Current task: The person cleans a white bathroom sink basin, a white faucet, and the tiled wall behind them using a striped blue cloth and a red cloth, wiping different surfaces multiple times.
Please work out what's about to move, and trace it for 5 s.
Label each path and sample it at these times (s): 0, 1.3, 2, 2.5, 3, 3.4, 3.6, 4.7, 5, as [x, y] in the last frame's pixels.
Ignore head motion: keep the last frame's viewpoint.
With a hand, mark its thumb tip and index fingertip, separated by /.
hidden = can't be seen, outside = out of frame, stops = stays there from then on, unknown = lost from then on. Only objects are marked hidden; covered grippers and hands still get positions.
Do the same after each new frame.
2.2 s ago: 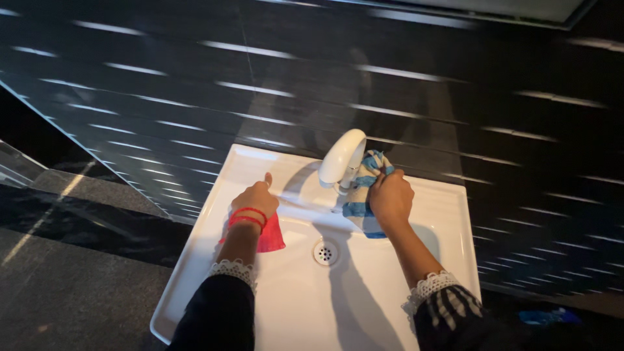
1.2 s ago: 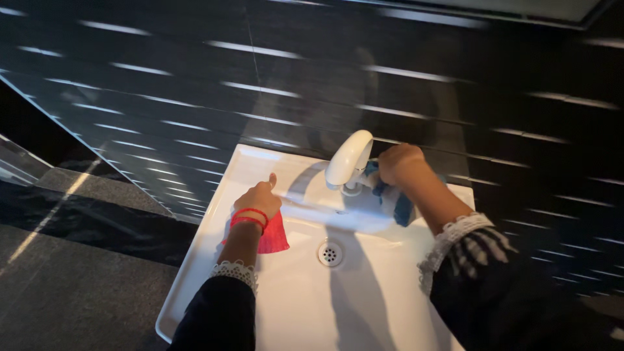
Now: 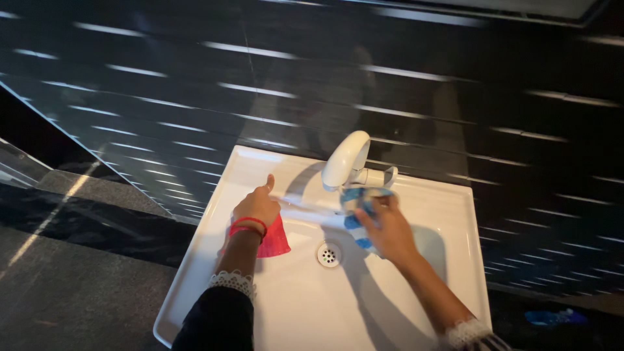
blue and white striped cloth: [361, 212] [330, 235] [365, 219] [355, 228] [348, 217] [348, 225] [339, 233] [353, 219] [351, 218]
right hand: [359, 212]/[370, 204] [324, 201]/[331, 197] [367, 217]/[370, 202] [349, 204]/[361, 203] [348, 213]/[346, 194] [340, 199]/[339, 191] [330, 188]/[335, 179] [364, 219]/[351, 187] [358, 214]/[357, 187]

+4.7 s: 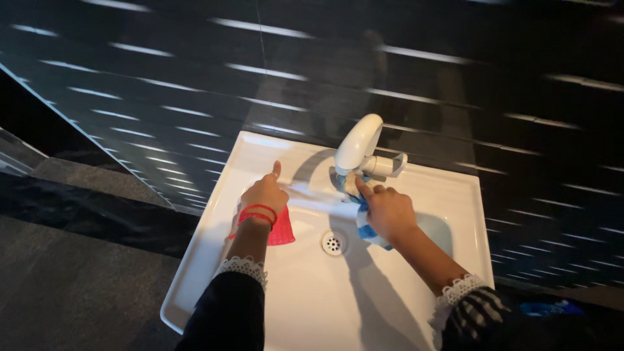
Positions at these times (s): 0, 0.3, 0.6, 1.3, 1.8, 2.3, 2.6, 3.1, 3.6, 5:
blue and white striped cloth: [361, 210] [359, 209] [368, 217] [365, 216] [335, 218] [360, 205] [395, 200] [369, 200] [429, 247] [377, 229]
right hand: [372, 209]/[358, 177] [366, 205]/[364, 177] [368, 194]/[372, 189] [366, 208]/[359, 185] [333, 195]/[341, 186] [370, 225]/[366, 189] [394, 219]/[403, 186] [374, 225]/[383, 189] [414, 238]/[422, 238] [379, 226]/[372, 187]

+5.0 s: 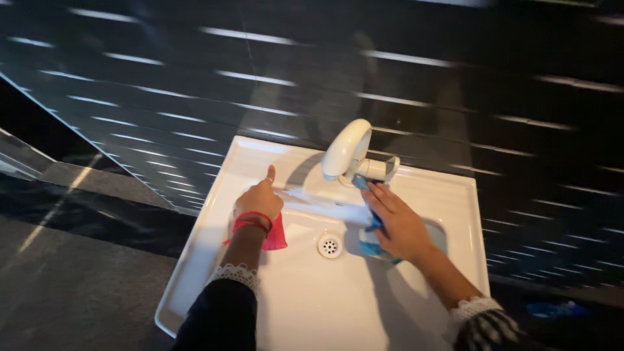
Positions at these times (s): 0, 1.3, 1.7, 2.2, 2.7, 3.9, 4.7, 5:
blue and white striped cloth: [374, 230] [329, 221] [355, 217] [361, 231] [361, 222] [379, 227] [425, 194] [405, 188]
right hand: [376, 227]/[370, 188] [332, 217]/[314, 180] [362, 231]/[346, 193] [356, 213]/[358, 177] [339, 220]/[329, 185] [389, 212]/[385, 186] [450, 191]/[471, 185] [367, 198]/[390, 178]

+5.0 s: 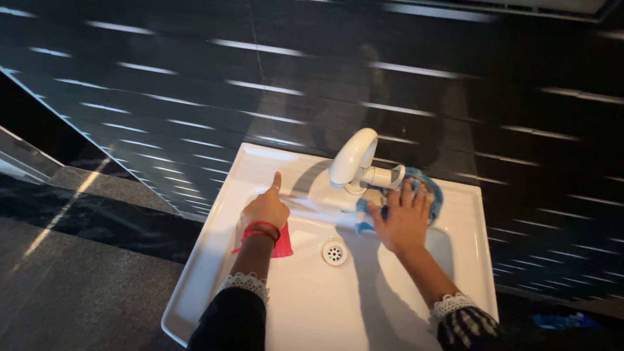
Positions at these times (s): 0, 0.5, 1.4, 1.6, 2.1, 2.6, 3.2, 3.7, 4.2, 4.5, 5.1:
blue and white striped cloth: [409, 197] [422, 204] [387, 205] [416, 206] [413, 202] [407, 203] [426, 199] [415, 198] [433, 198] [395, 202] [430, 198]
right hand: [371, 206]/[394, 186] [399, 228]/[410, 194] [377, 224]/[366, 196] [410, 231]/[399, 199] [390, 224]/[397, 191] [396, 222]/[390, 188] [404, 218]/[414, 187] [395, 226]/[414, 179] [399, 217]/[431, 189] [382, 224]/[387, 190] [414, 201]/[434, 183]

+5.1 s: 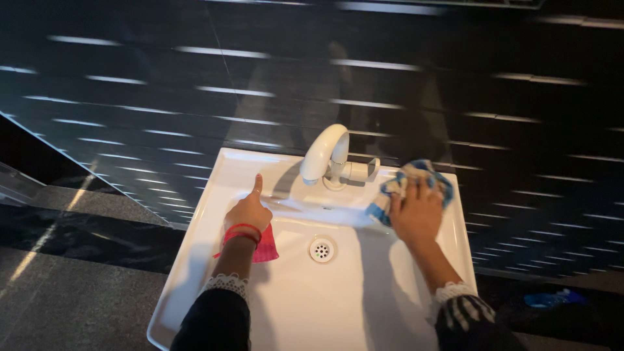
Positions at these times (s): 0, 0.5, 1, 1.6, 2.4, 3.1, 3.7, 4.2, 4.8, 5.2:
blue and white striped cloth: [409, 190] [363, 203] [355, 237] [348, 183] [352, 217] [310, 163] [407, 208] [353, 202] [414, 203] [370, 205]
red cloth: [264, 244] [262, 243] [263, 244] [264, 246] [266, 242] [266, 243] [264, 245] [265, 246] [264, 243] [306, 251]
left hand: [262, 211]/[257, 173] [260, 211]/[258, 173] [261, 211]/[258, 172] [262, 212]/[258, 175] [263, 210]/[259, 172] [266, 211]/[259, 172] [264, 211]/[257, 174] [264, 213]/[257, 174] [266, 215]/[251, 175] [298, 230]/[287, 210]
right hand: [394, 194]/[412, 175] [366, 229]/[355, 195] [371, 242]/[360, 214] [356, 180]/[360, 168] [354, 207]/[358, 203] [314, 196]/[302, 173] [412, 220]/[416, 200] [350, 216]/[358, 191] [407, 228]/[416, 200] [375, 228]/[366, 196]

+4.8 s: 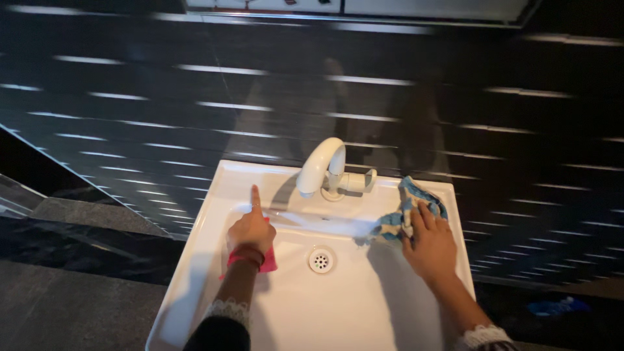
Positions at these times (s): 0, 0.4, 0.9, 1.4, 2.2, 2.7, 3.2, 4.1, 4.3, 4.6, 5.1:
blue and white striped cloth: [411, 210] [368, 212] [405, 224] [420, 266] [376, 217] [376, 270] [366, 242] [360, 289] [365, 291] [372, 284] [407, 284]
red cloth: [264, 253] [306, 260] [321, 261] [370, 224] [329, 230] [327, 230] [310, 232] [385, 214] [387, 206] [389, 202] [389, 202]
left hand: [266, 226]/[250, 186] [297, 240]/[286, 220] [308, 234]/[308, 233] [349, 218]/[352, 212] [308, 228]/[313, 217] [306, 234]/[312, 219] [291, 237]/[295, 226] [370, 215]/[370, 205] [374, 208]/[368, 195] [389, 208]/[363, 191] [386, 242]/[376, 225]
right hand: [405, 235]/[413, 206] [374, 236]/[363, 204] [418, 250]/[408, 221] [430, 287]/[434, 261] [382, 242]/[372, 216] [375, 264]/[381, 252] [367, 229]/[390, 225] [357, 288]/[364, 277] [361, 288]/[367, 279] [370, 283]/[376, 274] [414, 266]/[409, 253]

